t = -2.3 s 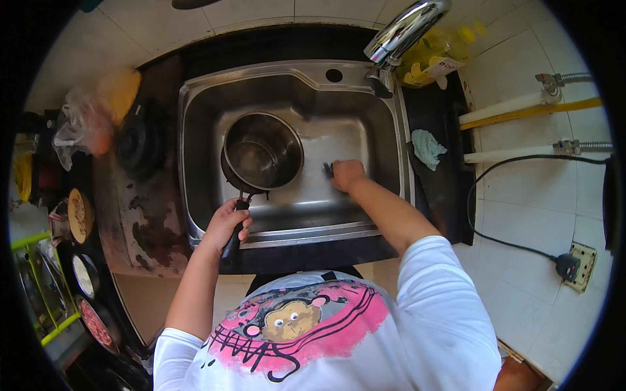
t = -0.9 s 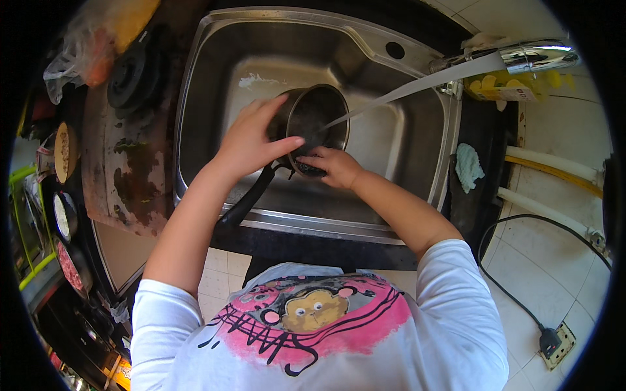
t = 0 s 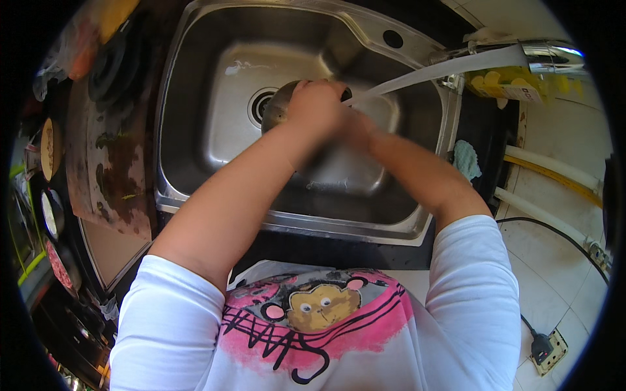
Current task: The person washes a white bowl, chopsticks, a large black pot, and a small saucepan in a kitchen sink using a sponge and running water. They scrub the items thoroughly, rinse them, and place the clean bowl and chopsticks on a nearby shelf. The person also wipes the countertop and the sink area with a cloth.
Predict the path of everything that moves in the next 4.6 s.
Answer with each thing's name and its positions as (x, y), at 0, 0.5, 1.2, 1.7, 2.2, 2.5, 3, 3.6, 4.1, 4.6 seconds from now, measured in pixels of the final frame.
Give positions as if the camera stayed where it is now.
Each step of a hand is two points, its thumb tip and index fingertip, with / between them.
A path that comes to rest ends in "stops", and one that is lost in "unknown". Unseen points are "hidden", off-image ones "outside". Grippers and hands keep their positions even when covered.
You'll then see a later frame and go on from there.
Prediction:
small steel saucepan with black handle: (298, 122) (306, 122) (308, 123) (313, 127) (314, 127) (309, 126) (312, 127) (313, 129) (316, 138) (295, 118)
steel wool scrubber: hidden hidden hidden hidden hidden hidden hidden (300, 168) (411, 71) (379, 151)
left hand: (327, 100)/(341, 85) (306, 87)/(319, 73) (335, 100)/(344, 88) (326, 97)/(336, 83) (320, 90)/(326, 77) (320, 91)/(324, 83) (328, 94)/(328, 88) (319, 99)/(323, 87) (322, 133)/(305, 94) (276, 169)/(255, 141)
right hand: (335, 145)/(319, 132) (325, 140)/(311, 128) (345, 131)/(331, 120) (338, 133)/(325, 118) (328, 122)/(318, 108) (285, 147)/(278, 143) (299, 121)/(281, 116) (309, 167)/(300, 155) (422, 84)/(415, 66) (391, 154)/(385, 138)

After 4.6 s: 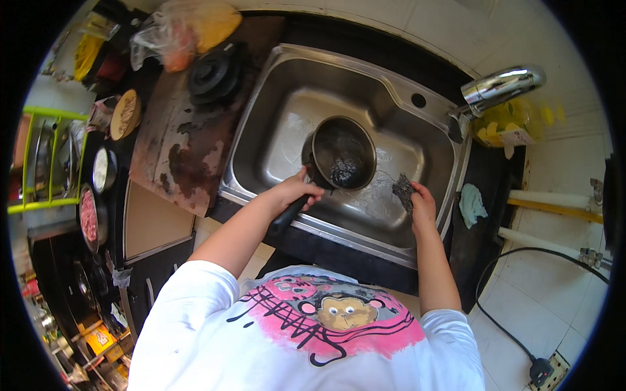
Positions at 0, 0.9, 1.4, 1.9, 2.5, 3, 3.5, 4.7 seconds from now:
small steel saucepan with black handle: (341, 154) (277, 118) (167, 153) (177, 149) (189, 131) (194, 127) (197, 123) hidden
steel wool scrubber: (403, 192) (400, 199) (211, 157) (207, 157) hidden hidden hidden hidden
left hand: (320, 189)/(307, 167) (249, 196)/(231, 139) (157, 208)/(150, 163) (166, 132)/(177, 117) (185, 93)/(197, 83) (192, 85)/(204, 77) (195, 83)/(207, 76) unknown
right hand: (412, 194)/(409, 182) (409, 195)/(406, 184) (229, 166)/(217, 152) (215, 166)/(208, 156) (229, 138)/(223, 132) (236, 137)/(224, 131) (230, 135)/(221, 129) (228, 147)/(220, 141)

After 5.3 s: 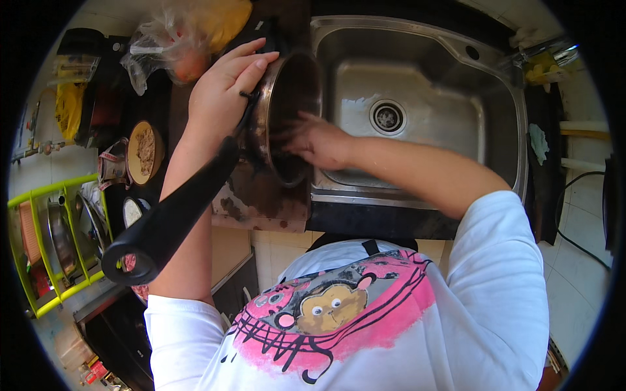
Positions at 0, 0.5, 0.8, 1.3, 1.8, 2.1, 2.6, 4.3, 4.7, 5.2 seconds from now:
small steel saucepan with black handle: (280, 117) (276, 112) (273, 110) (275, 106) (275, 104) (275, 105) (270, 109) (269, 108) (267, 143) (268, 129)
left hand: (260, 60)/(271, 53) (261, 53)/(270, 47) (261, 48)/(271, 45) (260, 45)/(263, 41) (258, 43)/(265, 40) (256, 44)/(261, 38) (251, 52)/(263, 47) (236, 50)/(242, 42) (264, 166)/(255, 113) (268, 91)/(277, 55)
right hand: (299, 159)/(282, 152) (308, 94)/(297, 91) (306, 101)/(295, 98) (304, 124)/(294, 120) (302, 98)/(279, 89) (300, 100)/(288, 94) (303, 115)/(287, 107) (288, 174)/(272, 160) (252, 214)/(248, 199) (298, 164)/(285, 146)

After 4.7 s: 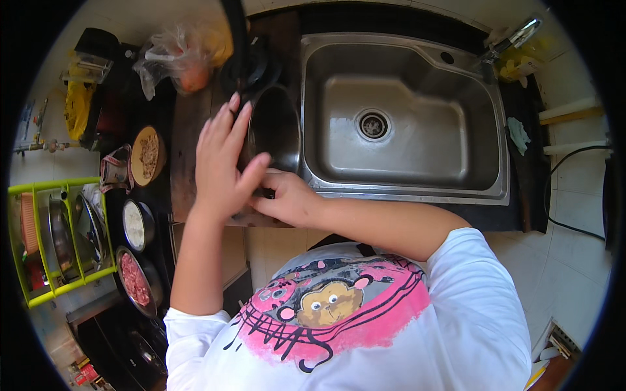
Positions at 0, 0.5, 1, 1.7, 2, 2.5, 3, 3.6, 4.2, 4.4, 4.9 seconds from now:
small steel saucepan with black handle: (262, 137) (263, 125) (261, 128) (268, 127) (267, 125) (268, 120) (268, 122) (265, 118) (264, 120) (264, 121) (268, 118)
left hand: (260, 153)/(254, 108) (265, 93)/(272, 64) (272, 90)/(274, 65) (269, 89)/(273, 63) (269, 87)/(272, 63) (274, 80)/(277, 58) (274, 78)/(277, 57) (277, 65)/(279, 50) (271, 70)/(273, 54) (273, 68)/(273, 51) (271, 78)/(277, 58)
right hand: (248, 203)/(244, 192) (290, 164)/(278, 149) (309, 136)/(290, 134) (294, 129)/(278, 122) (300, 134)/(286, 130) (306, 146)/(283, 140) (298, 153)/(286, 143) (303, 116)/(292, 107) (301, 115)/(295, 108) (302, 115)/(293, 108) (281, 154)/(272, 145)

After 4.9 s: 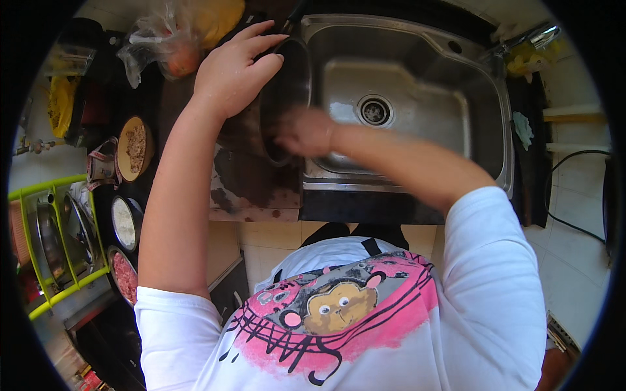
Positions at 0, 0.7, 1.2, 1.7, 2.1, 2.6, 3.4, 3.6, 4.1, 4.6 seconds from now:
small steel saucepan with black handle: (271, 104) (267, 93) (281, 106) (287, 98) (285, 94) (292, 87) (295, 86) (295, 86) (295, 79) (297, 81)
left hand: (276, 58)/(282, 37) (227, 23)/(243, 5) (276, 69)/(283, 42) (299, 41)/(301, 29) (324, 32)/(316, 29) (318, 24)/(311, 26) (321, 26)/(316, 23) (325, 27)/(315, 24) (322, 22)/(312, 19) (328, 26)/(323, 28)
right hand: (282, 142)/(271, 133) (262, 164)/(260, 153) (290, 147)/(281, 129) (307, 106)/(298, 96) (316, 88)/(307, 72) (313, 111)/(303, 96) (325, 78)/(313, 60) (319, 100)/(307, 83) (319, 91)/(309, 78) (325, 88)/(313, 68)

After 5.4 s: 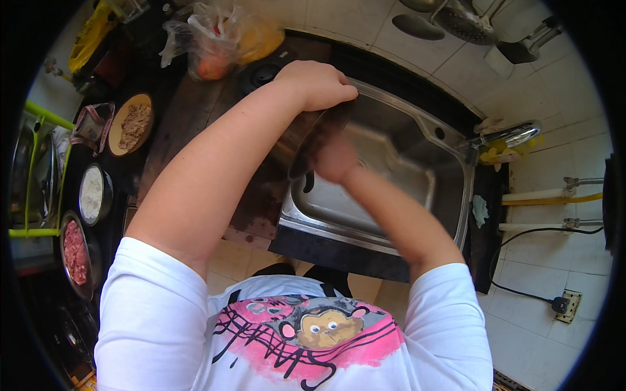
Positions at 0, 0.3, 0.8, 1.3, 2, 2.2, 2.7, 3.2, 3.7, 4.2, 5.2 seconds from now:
small steel saucepan with black handle: (309, 129) (304, 127) (299, 123) (285, 120) (283, 144) (292, 153) (292, 145) (296, 140) (298, 136) stops
left hand: (347, 94)/(342, 92) (340, 87)/(336, 83) (335, 82)/(330, 77) (276, 55)/(286, 45) (282, 139)/(293, 100) (305, 126)/(316, 99) (325, 105)/(326, 87) (330, 98)/(328, 84) (333, 93)/(330, 82) stops
right hand: (306, 156)/(303, 144) (316, 134)/(313, 119) (301, 141)/(304, 123) (291, 169)/(277, 157) (239, 193)/(236, 175) (276, 184)/(271, 165) (302, 144)/(297, 129) (291, 164)/(289, 153) (308, 138)/(305, 127) (296, 163)/(290, 152) (301, 145)/(297, 136)

